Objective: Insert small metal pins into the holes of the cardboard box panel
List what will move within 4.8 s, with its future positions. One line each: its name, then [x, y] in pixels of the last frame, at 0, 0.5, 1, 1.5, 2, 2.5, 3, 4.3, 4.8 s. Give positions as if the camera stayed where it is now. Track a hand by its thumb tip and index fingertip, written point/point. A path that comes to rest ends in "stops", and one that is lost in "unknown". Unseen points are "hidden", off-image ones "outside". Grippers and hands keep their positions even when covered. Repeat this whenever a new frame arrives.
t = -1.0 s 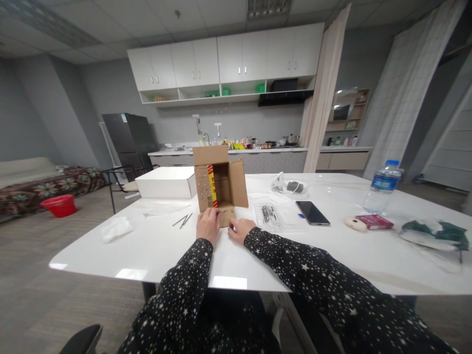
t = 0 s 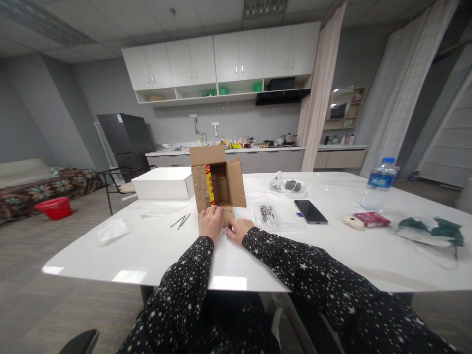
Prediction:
left hand: [222, 213]/[223, 209] [223, 216]/[229, 205] [223, 218]/[227, 205] [226, 218]/[226, 205] [226, 219]/[224, 205] [226, 221]/[223, 207] [225, 222]/[223, 208] [206, 218]/[204, 216] [206, 217]/[205, 216]

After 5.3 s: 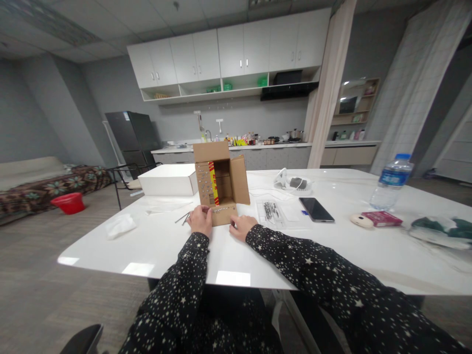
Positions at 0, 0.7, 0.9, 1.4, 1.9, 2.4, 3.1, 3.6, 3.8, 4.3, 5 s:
small metal pin: hidden [212, 210] [218, 213] [226, 223] hidden hidden hidden hidden hidden hidden hidden
left hand: [210, 210]/[208, 210] [210, 212]/[209, 210] [215, 216]/[215, 215] [221, 223]/[223, 222] [221, 223]/[223, 222] [213, 217]/[213, 212] [212, 217]/[213, 212] [210, 216]/[212, 211] [211, 216]/[212, 212] stops

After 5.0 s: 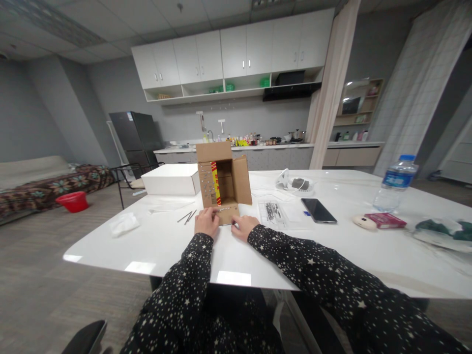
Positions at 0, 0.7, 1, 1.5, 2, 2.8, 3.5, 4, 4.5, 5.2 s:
small metal pin: hidden hidden hidden hidden hidden [218, 208] [224, 214] [229, 222] hidden hidden
left hand: [215, 216]/[217, 213] [216, 213]/[219, 209] [216, 213]/[219, 209] [216, 213]/[217, 211] [216, 214]/[217, 212] [215, 210]/[216, 208] [221, 216]/[224, 213] [224, 220]/[228, 218] [226, 222]/[229, 222] [228, 224]/[231, 223]

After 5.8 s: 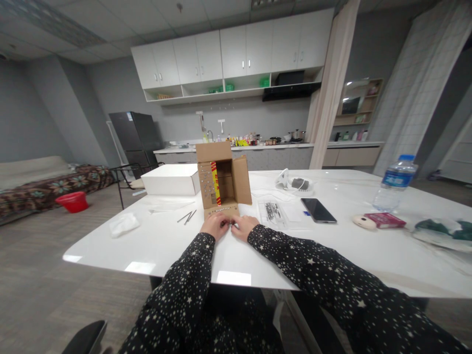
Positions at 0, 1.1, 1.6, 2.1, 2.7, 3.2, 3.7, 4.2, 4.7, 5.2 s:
small metal pin: hidden hidden hidden hidden hidden hidden [220, 209] [227, 215] [231, 222] hidden
left hand: [227, 224]/[231, 223] [217, 216]/[219, 211] [217, 216]/[219, 211] [217, 216]/[220, 211] [218, 214]/[220, 210] [217, 214]/[218, 212] [216, 211]/[217, 210] [223, 217]/[225, 216] [225, 219]/[227, 217] [226, 222]/[230, 221]

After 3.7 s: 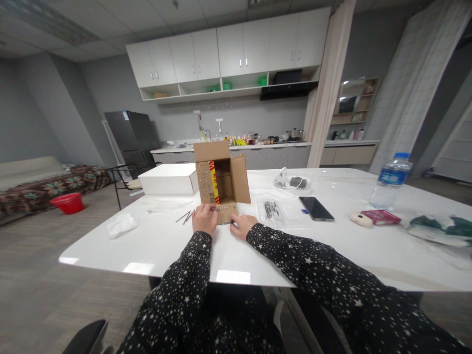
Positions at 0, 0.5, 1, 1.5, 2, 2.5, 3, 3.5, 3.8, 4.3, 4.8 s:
small metal pin: [218, 208] [225, 214] [229, 221] hidden hidden hidden hidden hidden hidden hidden hidden
left hand: [214, 210]/[215, 209] [222, 217]/[224, 215] [223, 218]/[225, 217] [225, 221]/[228, 220] [226, 222]/[229, 221] [226, 223]/[228, 222] [226, 221]/[227, 220] [217, 214]/[217, 208] [217, 215]/[218, 209] stops

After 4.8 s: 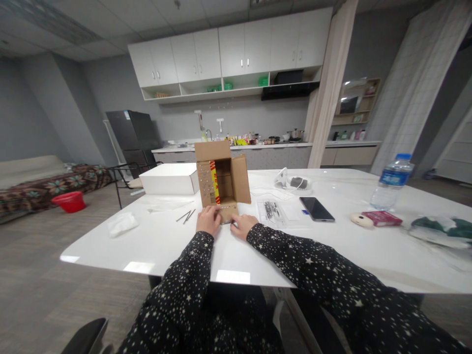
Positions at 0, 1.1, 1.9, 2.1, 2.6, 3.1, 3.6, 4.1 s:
small metal pin: hidden hidden hidden hidden [219, 206] [225, 209] [229, 219] hidden
left hand: [217, 215]/[220, 210] [217, 213]/[221, 209] [216, 211]/[219, 208] [216, 211]/[217, 209] [216, 210]/[217, 207] [221, 212]/[223, 209] [224, 217]/[228, 216] [224, 220]/[229, 218]

